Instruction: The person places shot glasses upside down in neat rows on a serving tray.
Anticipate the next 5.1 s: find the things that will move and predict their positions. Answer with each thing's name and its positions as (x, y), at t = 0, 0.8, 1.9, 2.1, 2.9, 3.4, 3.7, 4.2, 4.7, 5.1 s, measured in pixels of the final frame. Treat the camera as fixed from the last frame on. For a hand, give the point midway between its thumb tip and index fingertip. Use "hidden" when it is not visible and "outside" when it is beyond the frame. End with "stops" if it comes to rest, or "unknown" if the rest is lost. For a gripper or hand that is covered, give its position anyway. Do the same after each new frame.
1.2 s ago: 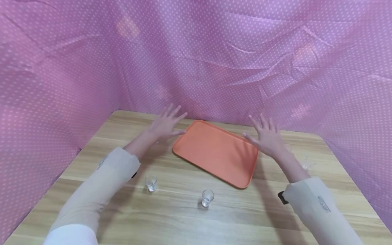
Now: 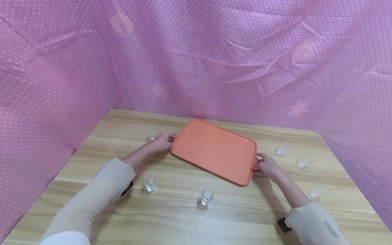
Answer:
orange serving tray: (214, 150) (215, 149) (214, 151) (212, 151) (207, 152) stops
left hand: (173, 141) (173, 149) (172, 147) (171, 147) (165, 150) stops
right hand: (251, 161) (251, 153) (250, 156) (248, 156) (244, 157) stops

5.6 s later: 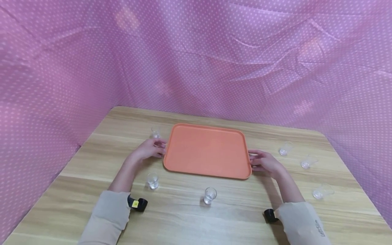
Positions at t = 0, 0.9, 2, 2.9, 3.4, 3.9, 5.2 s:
clear shot glass: (156, 133) (156, 133) (156, 134) (162, 129) (170, 117) (186, 114) (226, 127)
left hand: (163, 146) (152, 130) (156, 135) (162, 129) (168, 119) (182, 117) (220, 129)

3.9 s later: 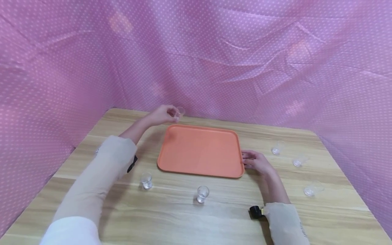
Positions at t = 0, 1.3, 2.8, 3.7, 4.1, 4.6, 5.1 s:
clear shot glass: (179, 114) (218, 126) (230, 137) (234, 143) stops
left hand: (175, 117) (213, 129) (227, 138) (233, 141) (234, 142) (231, 132) (210, 125)

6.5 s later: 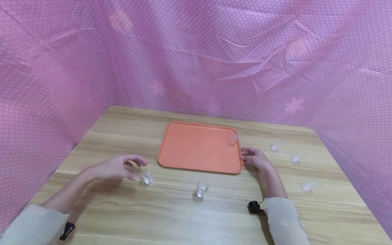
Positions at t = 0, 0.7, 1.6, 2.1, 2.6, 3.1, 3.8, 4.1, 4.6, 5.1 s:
clear shot glass: (147, 177) (147, 175) (149, 171) (156, 164) (166, 157) (179, 150) (196, 142) (200, 140) (206, 137) (211, 134)
left hand: (141, 170) (147, 179) (149, 176) (155, 169) (165, 161) (178, 154) (194, 144) (199, 142) (204, 139) (210, 136)

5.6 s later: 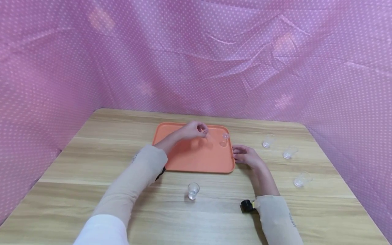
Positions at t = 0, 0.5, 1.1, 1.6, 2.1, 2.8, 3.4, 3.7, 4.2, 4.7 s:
clear shot glass: (206, 132) (211, 133) (215, 138) stops
left hand: (204, 133) (210, 133) (214, 136) (215, 136) (208, 131) (188, 162) (189, 189) (190, 193) (192, 196) (193, 191)

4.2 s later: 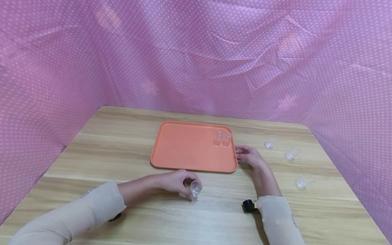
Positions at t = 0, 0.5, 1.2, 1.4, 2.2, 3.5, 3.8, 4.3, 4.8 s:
clear shot glass: (195, 189) (196, 185) (201, 164) (202, 157) (204, 141) (203, 132) (204, 132) stops
left hand: (194, 194) (196, 189) (200, 166) (201, 159) (205, 142) (200, 133) (201, 132) (202, 133) (204, 135)

